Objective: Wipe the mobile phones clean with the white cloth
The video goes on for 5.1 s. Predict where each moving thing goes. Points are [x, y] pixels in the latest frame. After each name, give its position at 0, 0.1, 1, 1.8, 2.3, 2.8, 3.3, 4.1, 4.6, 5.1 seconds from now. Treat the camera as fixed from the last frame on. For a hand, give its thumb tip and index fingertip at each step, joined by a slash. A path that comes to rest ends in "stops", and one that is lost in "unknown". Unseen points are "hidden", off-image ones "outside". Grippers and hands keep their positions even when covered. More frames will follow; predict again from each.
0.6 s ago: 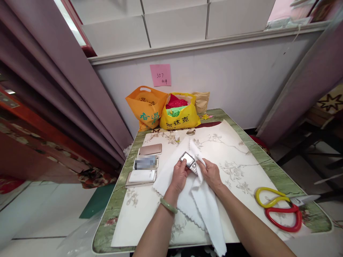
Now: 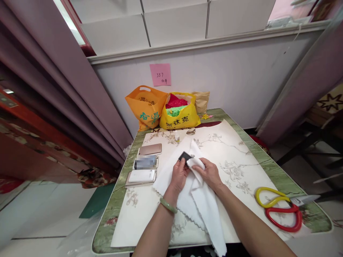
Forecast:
silver keypad mobile phone: [186, 158] [188, 161] [186, 158] [184, 159] [184, 159] [184, 159] [188, 159] [190, 161] [192, 165] [191, 162]
right hand: [194, 165]/[197, 163] [197, 162]/[198, 166] [194, 166]/[196, 162] [191, 170]/[193, 167] [190, 169]/[195, 159] [190, 169]/[194, 163] [191, 167]/[196, 166] [193, 164]/[198, 168] [195, 160]/[199, 168] [191, 156]/[197, 165]

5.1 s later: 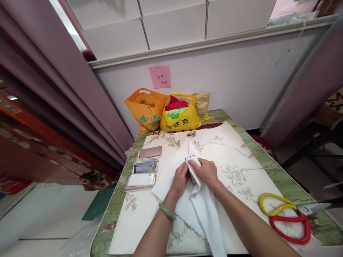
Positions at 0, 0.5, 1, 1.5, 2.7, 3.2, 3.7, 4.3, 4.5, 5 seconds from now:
silver keypad mobile phone: [191, 166] [195, 171] [194, 171] [196, 172] [184, 167] [185, 167] [187, 170] [183, 163] [184, 163] [183, 169]
left hand: [189, 165]/[194, 162] [192, 165]/[196, 164] [190, 164]/[194, 162] [190, 165]/[194, 164] [181, 161]/[187, 161] [182, 161]/[187, 161] [183, 162]/[187, 161] [179, 161]/[184, 158] [179, 161]/[184, 158] [182, 161]/[187, 159]
right hand: [191, 160]/[198, 169] [194, 155]/[197, 167] [195, 158]/[198, 167] [197, 159]/[202, 171] [192, 171]/[191, 168] [188, 173]/[189, 169] [192, 170]/[190, 171] [186, 182]/[180, 180] [186, 182]/[180, 179] [188, 173]/[182, 164]

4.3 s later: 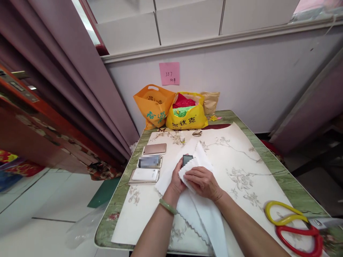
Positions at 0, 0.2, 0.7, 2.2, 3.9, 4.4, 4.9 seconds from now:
silver keypad mobile phone: [187, 161] [188, 161] [187, 168] [186, 166] [191, 169] [191, 174] [193, 165]
left hand: [183, 159]/[188, 157] [184, 159]/[189, 156] [187, 160]/[192, 158] [181, 160]/[188, 159] [193, 163]/[195, 159] [196, 165]/[198, 160] [191, 161]/[194, 159]
right hand: [190, 181]/[184, 178] [190, 181]/[184, 177] [192, 171]/[186, 163] [209, 161]/[207, 159] [195, 174]/[191, 172] [199, 166]/[199, 160] [191, 180]/[188, 179]

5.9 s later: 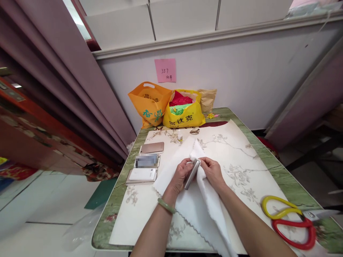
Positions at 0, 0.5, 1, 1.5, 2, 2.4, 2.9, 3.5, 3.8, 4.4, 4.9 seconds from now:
silver keypad mobile phone: [192, 174] [191, 171] [188, 163] [190, 164] [189, 166] [189, 167] [185, 166] [185, 172] [188, 170] [189, 166] [186, 164]
white cloth: [198, 200] [199, 200] [199, 202] [197, 200] [194, 199] [212, 192] [196, 202] [195, 197] [195, 196] [195, 201] [194, 204]
left hand: [193, 164]/[194, 160] [191, 162]/[193, 160] [187, 160]/[191, 158] [188, 161]/[191, 157] [187, 163]/[190, 158] [187, 163]/[190, 159] [180, 158]/[190, 158] [176, 156]/[189, 153] [176, 157]/[190, 157] [173, 158]/[188, 157] [173, 159]/[186, 158]
right hand: [199, 160]/[197, 161] [199, 162]/[197, 161] [192, 177]/[190, 178] [192, 169]/[191, 168] [191, 171]/[190, 170] [258, 159]/[258, 159] [187, 167]/[187, 156] [179, 161]/[181, 149] [187, 157]/[191, 146] [197, 167]/[194, 160] [186, 183]/[185, 180]

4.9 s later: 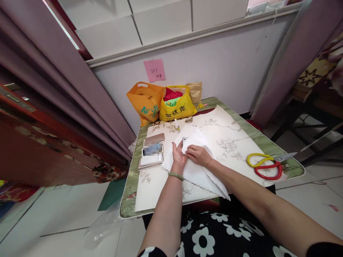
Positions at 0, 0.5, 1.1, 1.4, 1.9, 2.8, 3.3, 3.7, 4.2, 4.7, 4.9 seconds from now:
white cloth: [196, 170] [191, 167] [194, 158] [198, 157] [199, 153] [187, 132] [189, 145] [189, 143] [187, 147] stops
left hand: [173, 142]/[184, 139] [172, 142]/[184, 139] [175, 141]/[185, 138] [176, 140]/[185, 137] [179, 141]/[182, 138] [181, 141]/[185, 138] [177, 140]/[185, 139] stops
right hand: [187, 155]/[185, 155] [188, 155]/[189, 156] [186, 153]/[187, 151] [187, 153]/[186, 151] [190, 153]/[185, 151] [193, 138]/[192, 137] [187, 154]/[182, 142] [188, 166]/[182, 149] [187, 157]/[184, 143] [185, 162]/[180, 147] [184, 154]/[181, 142]

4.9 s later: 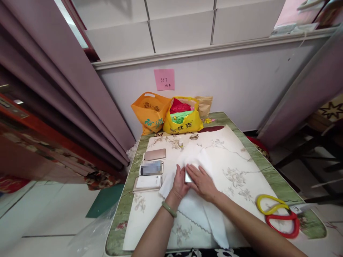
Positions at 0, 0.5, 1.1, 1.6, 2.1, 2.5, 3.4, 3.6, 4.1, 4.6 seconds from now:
small spray bottle with yellow label: [182, 146] [182, 146] [177, 146] [199, 157] [202, 173] [200, 176] [198, 175] [197, 168] [183, 143] [177, 146]
right hand: [188, 185]/[186, 169] [202, 175]/[201, 173] [178, 145]/[181, 141] [199, 153]/[195, 145] [200, 167]/[195, 161] [197, 180]/[195, 165] [197, 180]/[194, 165] [196, 171]/[196, 157] [181, 143]/[183, 141] [180, 146]/[180, 137]

